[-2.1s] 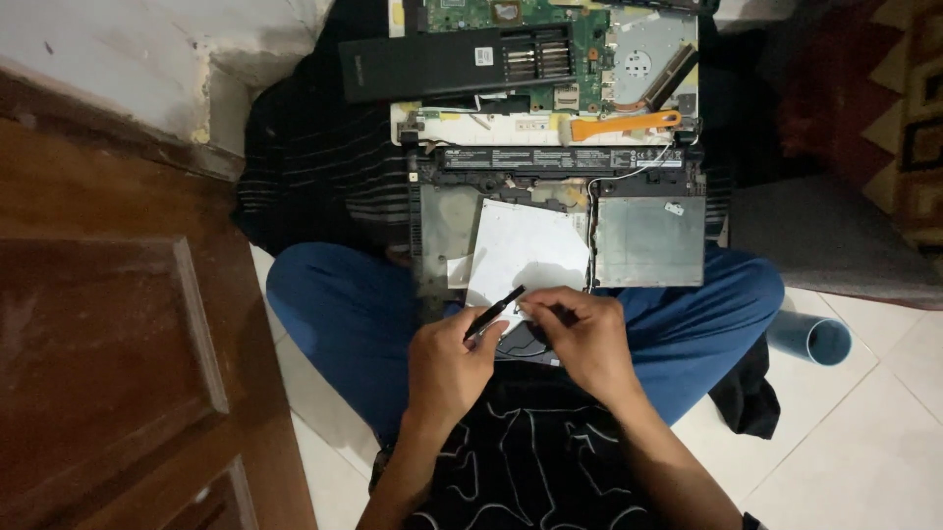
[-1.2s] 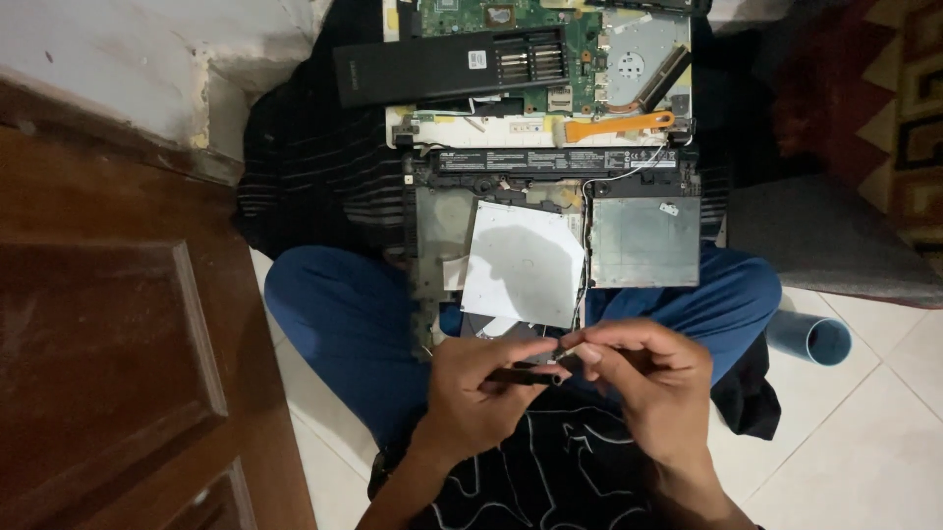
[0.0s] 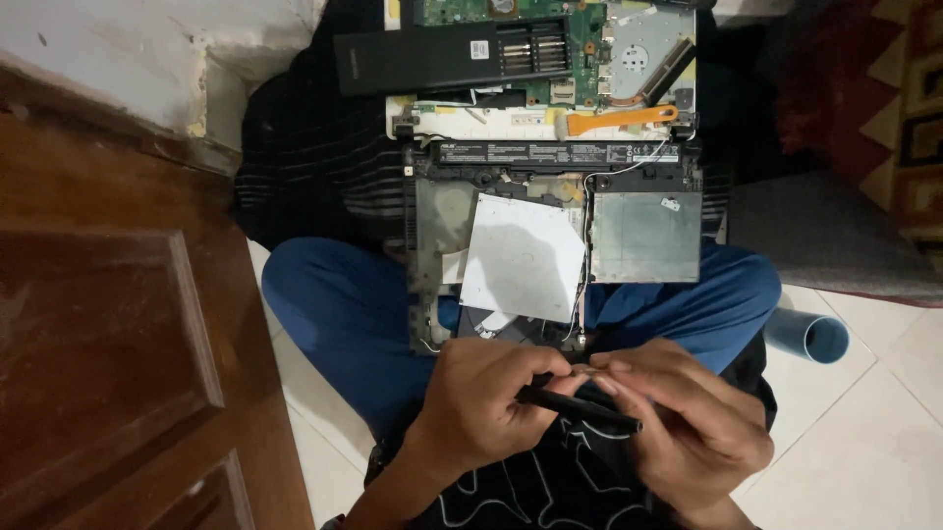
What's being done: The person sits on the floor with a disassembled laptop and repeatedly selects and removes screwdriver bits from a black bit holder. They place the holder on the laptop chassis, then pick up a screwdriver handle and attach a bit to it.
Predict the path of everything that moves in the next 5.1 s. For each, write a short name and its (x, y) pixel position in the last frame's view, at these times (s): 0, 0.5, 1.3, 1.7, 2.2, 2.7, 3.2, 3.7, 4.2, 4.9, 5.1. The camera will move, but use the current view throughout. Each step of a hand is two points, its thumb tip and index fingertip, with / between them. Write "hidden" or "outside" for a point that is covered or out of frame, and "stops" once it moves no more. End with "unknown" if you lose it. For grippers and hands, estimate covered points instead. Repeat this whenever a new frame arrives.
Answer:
black screwdriver handle: (575, 408) (588, 405) (619, 416) (587, 380) (569, 424) (598, 432) (615, 426) (608, 393) (663, 246) outside outside
small metal screwdriver bit: (588, 370) (594, 373) (604, 376) (627, 361) (643, 387) (636, 385) (633, 374) (644, 360) (711, 341) (700, 274) (684, 268)
left hand: (583, 379)/(564, 373) (587, 378)/(565, 375) (594, 373)/(571, 380) (583, 357)/(579, 355) (610, 405)/(596, 392) (622, 397)/(616, 386) (622, 388)/(601, 385) (625, 367)/(609, 366) (620, 251)/(630, 245) (516, 72)/(476, 18) (491, 104)/(455, 42)
right hand: (593, 380)/(609, 368) (598, 388)/(614, 372) (625, 400)/(626, 376) (632, 366)/(661, 338) (655, 380)/(662, 358) (653, 379)/(651, 359) (649, 364)/(648, 353) (659, 352)/(659, 346) (726, 344)/(730, 336) (709, 277)/(730, 276) (689, 270)/(708, 248)

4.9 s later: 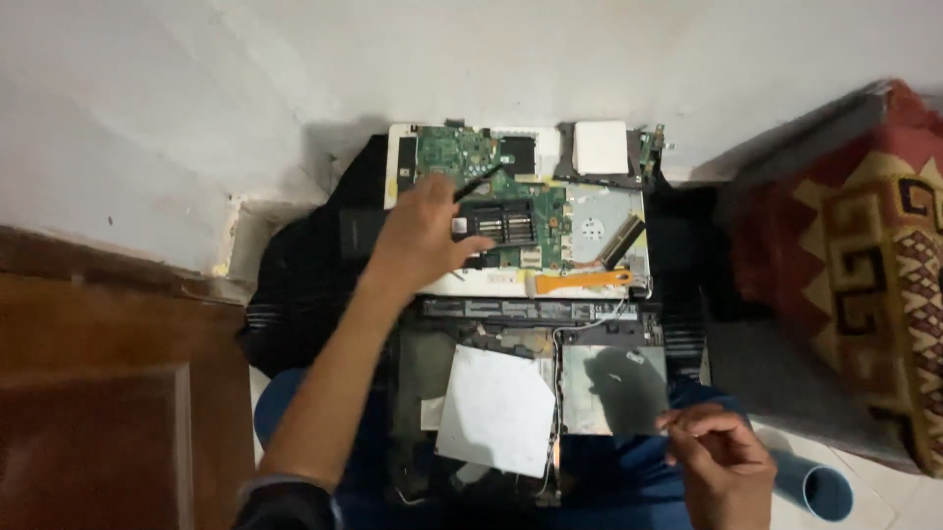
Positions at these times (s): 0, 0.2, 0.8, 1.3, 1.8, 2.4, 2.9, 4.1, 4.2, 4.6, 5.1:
black screwdriver handle: (471, 185) (464, 186) (475, 208) (398, 374) (416, 520) outside outside outside outside outside outside
black screwdriver bit case: (439, 228) (442, 229) (439, 240) (464, 450) outside outside outside outside outside outside outside
small metal screwdriver bit: (663, 430) (652, 419) (566, 386) (567, 443) hidden hidden hidden outside outside outside outside
left hand: (490, 244)/(457, 205) (472, 264)/(443, 216) (464, 246)/(457, 224) (490, 416)/(428, 420) outside outside outside outside outside outside outside
right hand: (673, 433)/(691, 435) (656, 421)/(672, 400) (571, 388)/(568, 386) (582, 442)/(590, 432) outside/(576, 522) outside outside outside outside outside outside

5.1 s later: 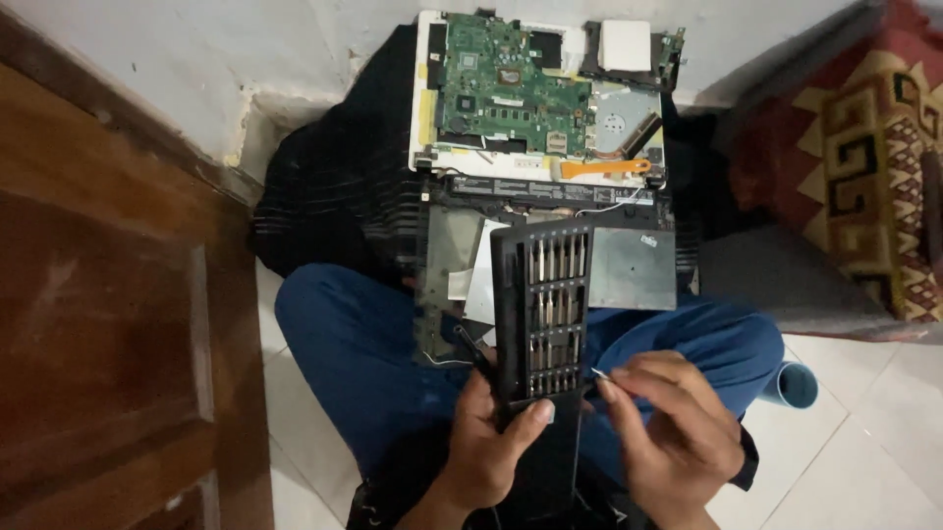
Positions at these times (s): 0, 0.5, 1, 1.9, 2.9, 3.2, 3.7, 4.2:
black screwdriver handle: (476, 352) (477, 361) (469, 351) (471, 355) (479, 361) (477, 366) (480, 365) (494, 372)
black screwdriver bit case: (541, 378) (540, 366) (536, 352) (539, 354) (551, 354) (551, 356) (552, 355) (561, 355)
small metal screwdriver bit: (600, 374) (557, 350) (553, 340) hidden hidden hidden hidden hidden
right hand: (603, 379)/(617, 373) (560, 364)/(577, 372) (556, 358)/(574, 345) (559, 370)/(569, 341) (565, 375)/(580, 348) (565, 376)/(571, 341) (567, 374)/(569, 343) (564, 378)/(554, 350)

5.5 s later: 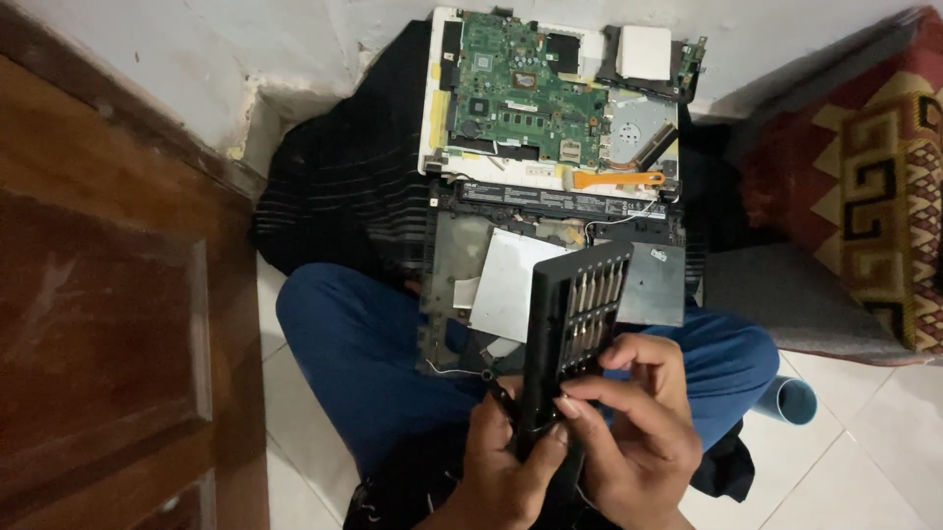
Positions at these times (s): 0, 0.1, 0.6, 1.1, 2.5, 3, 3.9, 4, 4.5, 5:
black screwdriver handle: (501, 397) (500, 398) (502, 400) (495, 390) (485, 374) (492, 400) (502, 408) (498, 409) stops
black screwdriver bit case: (569, 378) (568, 379) (570, 381) (562, 379) (546, 358) (561, 385) stops
small metal screwdriver bit: hidden hidden hidden hidden hidden (601, 340) (605, 367) (604, 369) (629, 385) (626, 392)
left hand: (563, 426)/(557, 395) (563, 429)/(556, 393) (566, 429)/(558, 397) (563, 423)/(552, 388) (551, 417)/(542, 383) (562, 431)/(558, 388) (560, 437)/(551, 405) (558, 437)/(543, 395) (556, 436)/(545, 405) (565, 433)/(556, 401)
right hand: (564, 394)/(568, 379) (566, 395)/(571, 381) (574, 396)/(574, 383) (599, 400)/(595, 391) (541, 412)/(551, 367) (613, 349)/(624, 329) (617, 369)/(617, 373) (614, 373)/(617, 369) (640, 385)/(638, 375) (631, 388)/(635, 383)

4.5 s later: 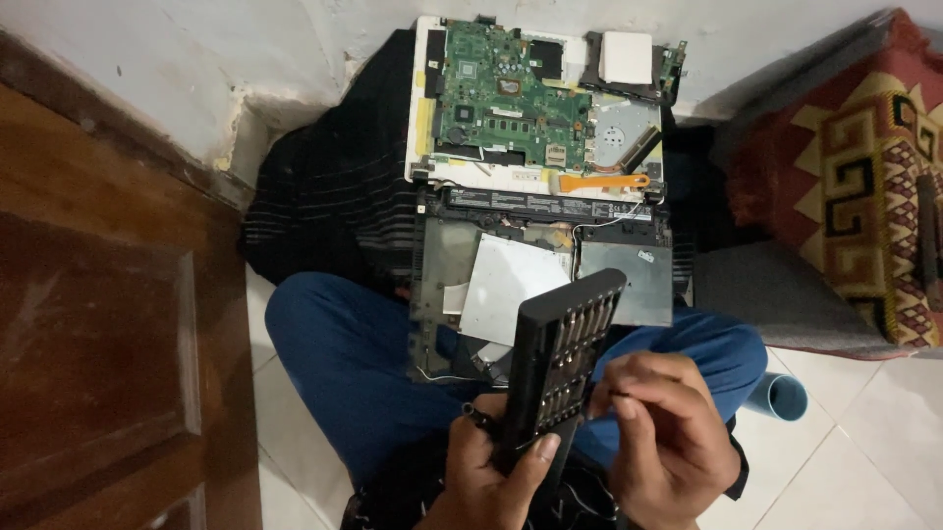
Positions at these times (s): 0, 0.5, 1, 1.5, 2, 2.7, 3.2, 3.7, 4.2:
small metal screwdriver bit: (614, 393) (612, 400) (614, 402) (609, 409) (596, 382) (600, 362) (585, 361) stops
right hand: (625, 393)/(623, 382) (616, 396)/(620, 391) (621, 403)/(629, 396) (611, 404)/(625, 396) (592, 383)/(609, 395) (596, 372)/(611, 368) (591, 381)/(597, 366) (592, 381)/(600, 370) (584, 382)/(595, 366)

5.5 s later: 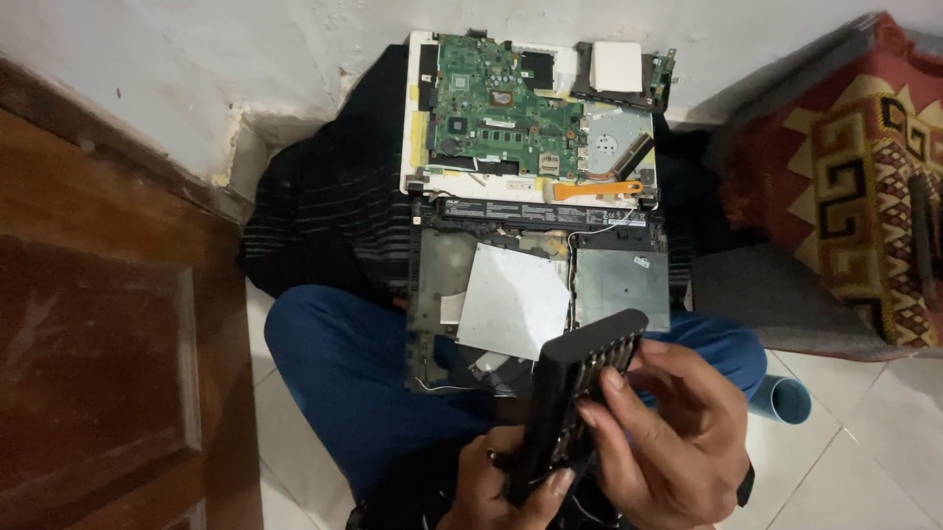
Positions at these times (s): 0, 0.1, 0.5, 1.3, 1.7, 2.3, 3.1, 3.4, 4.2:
black screwdriver handle: (500, 461) (497, 446) (499, 412) (505, 445) (504, 446) (492, 402) (483, 407) (492, 414) (459, 424)
black screwdriver bit case: (569, 418) (566, 416) (568, 399) (592, 411) (592, 414) (570, 376) (575, 380) (582, 384) (544, 375)
left hand: (560, 478)/(537, 442) (558, 478)/(546, 436) (559, 455)/(560, 411) (568, 470)/(537, 427) (570, 473)/(544, 435) (561, 451)/(565, 403) (557, 456)/(558, 413) (564, 463)/(568, 417) (537, 448)/(514, 411)
right hand: (588, 395)/(617, 371) (586, 399)/(613, 370) (601, 366)/(591, 352) (673, 331)/(639, 340) (674, 341)/(645, 347) (605, 356)/(608, 379) (603, 374)/(602, 381) (607, 372)/(624, 401) (563, 432)/(583, 367)

